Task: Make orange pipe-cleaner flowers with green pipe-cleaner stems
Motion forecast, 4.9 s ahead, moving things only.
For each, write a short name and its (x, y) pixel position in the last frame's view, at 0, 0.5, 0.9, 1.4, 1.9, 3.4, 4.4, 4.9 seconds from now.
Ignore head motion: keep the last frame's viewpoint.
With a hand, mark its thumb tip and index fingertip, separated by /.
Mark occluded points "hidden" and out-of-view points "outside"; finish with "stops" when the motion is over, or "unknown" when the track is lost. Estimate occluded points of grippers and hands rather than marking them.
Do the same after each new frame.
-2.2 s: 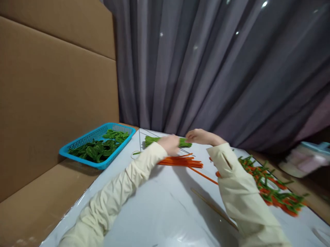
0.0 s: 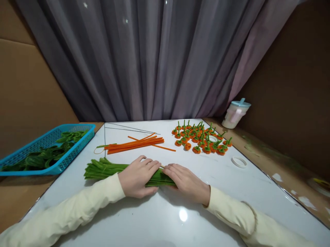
bundle of green pipe cleaners: (129, 173) (132, 176) (132, 176) (134, 177) (133, 176) (128, 166) (101, 134) (42, 131)
thin rubber band: (103, 169) (106, 172) (107, 171) (111, 168) (108, 168) hidden hidden (52, 149)
left hand: (156, 189)/(162, 168) (161, 192)/(161, 177) (160, 194)/(161, 179) (160, 196)/(161, 182) (152, 191)/(159, 177) (141, 178)/(150, 171) (108, 128)/(112, 120) (9, 96)/(26, 92)
right hand: (165, 183)/(160, 174) (172, 190)/(171, 182) (179, 185)/(174, 185) (181, 191)/(178, 186) (181, 190)/(186, 190) (172, 192)/(176, 198) (170, 170)/(166, 170) (108, 142)/(105, 145)

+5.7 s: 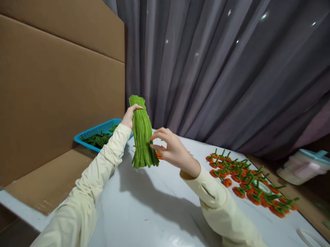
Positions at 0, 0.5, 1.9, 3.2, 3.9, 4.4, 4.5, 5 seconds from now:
bundle of green pipe cleaners: (142, 132) (146, 135) (142, 130) (132, 118) (120, 116) (154, 129) (154, 130) (169, 124)
thin rubber band: (143, 146) (146, 154) hidden hidden hidden hidden hidden hidden
left hand: (142, 107)/(145, 108) (147, 110)/(148, 111) (138, 105)/(141, 107) (118, 98)/(121, 101) (101, 95)/(105, 96) unknown
right hand: (153, 144)/(150, 142) (154, 158)/(158, 158) (159, 168)/(159, 172) (159, 162)/(152, 166) (130, 144)/(131, 145) (150, 131)/(149, 124) (147, 138)/(148, 130) (169, 131)/(169, 124)

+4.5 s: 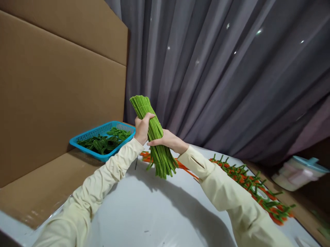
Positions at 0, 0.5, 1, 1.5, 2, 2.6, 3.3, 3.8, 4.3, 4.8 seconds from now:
bundle of green pipe cleaners: (155, 134) (169, 128) (166, 145) stops
curved green pipe cleaner: hidden hidden hidden hidden (170, 134) (182, 137) (189, 170) (199, 206) (196, 210) (199, 204)
thin green pipe cleaner: hidden hidden hidden hidden hidden (168, 135) (180, 160) (186, 195) (178, 194) (176, 173)
left hand: (153, 113)/(149, 115) (155, 124)/(155, 122) unknown
right hand: (148, 142)/(149, 134) (169, 136)/(169, 128) (169, 150)/(171, 142) (170, 142)/(170, 139) (171, 142)/(171, 139) (171, 137)/(171, 134) (191, 174)/(192, 175) (204, 216)/(210, 213) (206, 217)/(209, 216) (208, 215)/(211, 216)

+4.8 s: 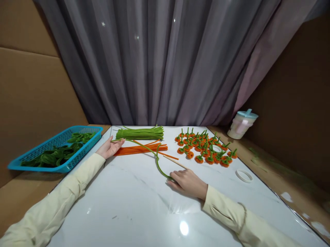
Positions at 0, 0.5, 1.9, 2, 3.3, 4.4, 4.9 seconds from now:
curved green pipe cleaner: (165, 175) (162, 178) (165, 174) (165, 174) (163, 168) stops
thin green pipe cleaner: (142, 157) (141, 145) hidden hidden hidden hidden (136, 147)
orange pipe cleaner: hidden hidden (137, 135) (132, 128) (150, 145) (125, 178) (125, 194)
orange pipe cleaner: hidden hidden (137, 139) (134, 131) (159, 139) (199, 190) (193, 206)
right hand: (168, 181)/(174, 181) (169, 181)/(173, 181) (170, 177)/(175, 180) (171, 177)/(174, 180) (155, 143)/(151, 137) (169, 159)/(168, 162) (165, 178)/(162, 181)

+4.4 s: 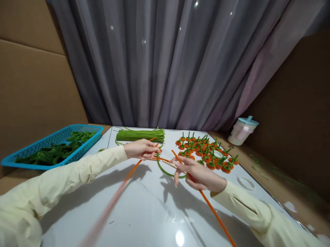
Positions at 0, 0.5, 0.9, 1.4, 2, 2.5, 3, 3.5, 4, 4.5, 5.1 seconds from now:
orange pipe cleaner: (126, 180) (124, 197) (124, 199) (119, 202) hidden hidden hidden hidden (117, 206) (121, 214) (122, 209)
orange pipe cleaner: (204, 196) (197, 213) (197, 209) (194, 214) (186, 214) (184, 216) (179, 217) (180, 220) (183, 220) (191, 219) (193, 218)
left hand: (163, 151)/(160, 155) (162, 179)/(158, 186) (163, 173)/(159, 181) (161, 171)/(159, 180) (160, 173)/(158, 183) (160, 174)/(157, 183) (159, 176)/(157, 184) (159, 177)/(155, 184) (154, 184)/(155, 187) (156, 182)/(156, 187) (159, 179)/(157, 186)
right hand: (173, 162)/(171, 165) (167, 182)/(163, 185) (163, 175)/(164, 182) (162, 173)/(162, 179) (162, 173)/(162, 180) (162, 174)/(163, 180) (162, 175)/(161, 182) (162, 180)/(160, 182) (162, 184)/(158, 185) (163, 187)/(159, 185) (164, 181)/(159, 178)

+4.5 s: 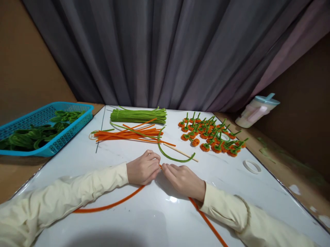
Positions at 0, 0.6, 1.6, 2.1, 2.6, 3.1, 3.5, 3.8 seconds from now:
orange pipe cleaner: (118, 203) (119, 198) (117, 193) (119, 196) (120, 198) (116, 191) stops
left hand: (158, 168)/(157, 173) (161, 165)/(159, 172) (162, 162)/(160, 169) (162, 162)/(159, 169) (162, 160)/(159, 170) (167, 162)/(162, 169) (165, 159)/(161, 167) (165, 159)/(161, 167)
right hand: (166, 174)/(160, 171) (166, 167)/(161, 163) (168, 166)/(161, 156) (167, 167)/(161, 159) (168, 169)/(161, 155) (167, 167)/(162, 155) (169, 167)/(162, 155) (170, 169)/(162, 157)

